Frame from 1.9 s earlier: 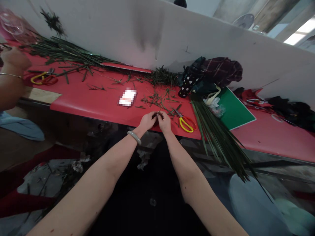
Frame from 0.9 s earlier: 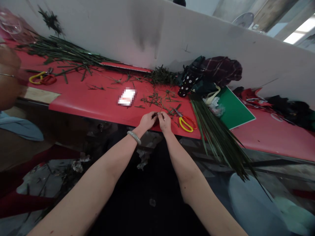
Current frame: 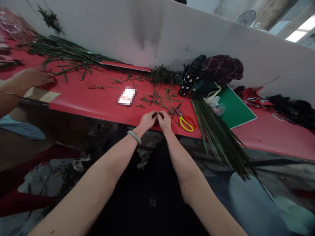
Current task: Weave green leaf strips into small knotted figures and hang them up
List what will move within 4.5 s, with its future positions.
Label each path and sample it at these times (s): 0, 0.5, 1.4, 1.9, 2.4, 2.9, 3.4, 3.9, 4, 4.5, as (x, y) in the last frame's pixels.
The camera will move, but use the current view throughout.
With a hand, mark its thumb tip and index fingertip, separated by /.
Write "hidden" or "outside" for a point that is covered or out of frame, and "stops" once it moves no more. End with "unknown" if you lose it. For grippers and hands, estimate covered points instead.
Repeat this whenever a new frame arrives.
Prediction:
woven green leaf figure: (157, 113) (159, 110) (159, 109) (157, 113) (158, 112) (160, 114) (164, 108) (162, 106) (161, 106) (158, 106)

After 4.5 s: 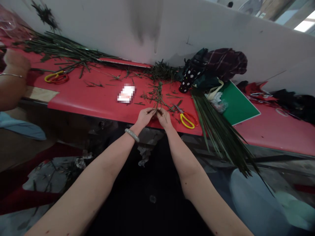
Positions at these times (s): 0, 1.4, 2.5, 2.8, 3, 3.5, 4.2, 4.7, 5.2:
woven green leaf figure: (158, 104) (169, 106) (161, 102) (163, 102) (164, 103) (163, 104) (163, 104) (159, 106) (165, 105)
left hand: (156, 110)/(157, 112) (153, 106)/(154, 112) (155, 110)/(156, 113) (156, 111)/(157, 113) (156, 111)/(157, 112) (157, 113)/(158, 113) (156, 112)/(155, 103) (154, 111)/(156, 109) (154, 110)/(155, 112)
right hand: (156, 113)/(154, 111) (161, 110)/(161, 109) (161, 111)/(161, 109) (161, 110)/(161, 110) (160, 110)/(160, 110) (159, 111)/(159, 111) (160, 112)/(158, 109) (158, 112)/(157, 112) (162, 110)/(161, 110)

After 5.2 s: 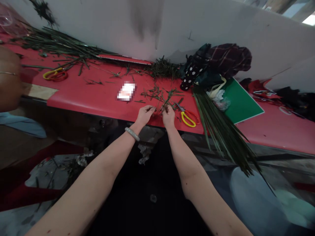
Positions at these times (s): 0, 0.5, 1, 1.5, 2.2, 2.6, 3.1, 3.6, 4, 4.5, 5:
woven green leaf figure: (166, 103) (164, 104) (162, 104) (161, 105) (161, 105) (161, 105) (153, 103) (154, 101) (155, 103) (154, 103) (157, 105)
right hand: (163, 108)/(162, 108) (160, 109)/(159, 110) (160, 109)/(160, 111) (161, 109)/(160, 109) (161, 110)/(160, 112) (161, 109)/(160, 112) (156, 110)/(153, 108) (155, 113)/(152, 111) (155, 111)/(153, 112) (155, 113)/(154, 113) (156, 114)/(154, 111)

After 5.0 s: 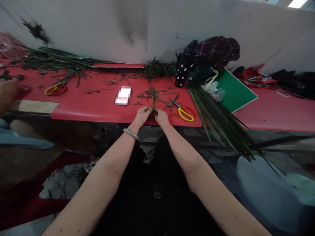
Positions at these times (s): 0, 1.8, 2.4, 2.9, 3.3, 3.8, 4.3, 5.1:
woven green leaf figure: (154, 105) (168, 99) (154, 104) (160, 73) (156, 86) (152, 91) (154, 99) (148, 98)
left hand: (152, 109)/(153, 111) (156, 116)/(157, 117) (150, 125)/(151, 125) (147, 94)/(147, 94) (150, 93)/(150, 91) (151, 100)/(151, 98) (151, 105)/(153, 104) (150, 108)/(152, 106)
right hand: (154, 113)/(152, 111) (160, 109)/(156, 106) (152, 113)/(148, 109) (155, 85)/(150, 83) (154, 97)/(151, 95) (153, 101)/(150, 99) (152, 106)/(148, 109) (152, 109)/(150, 111)

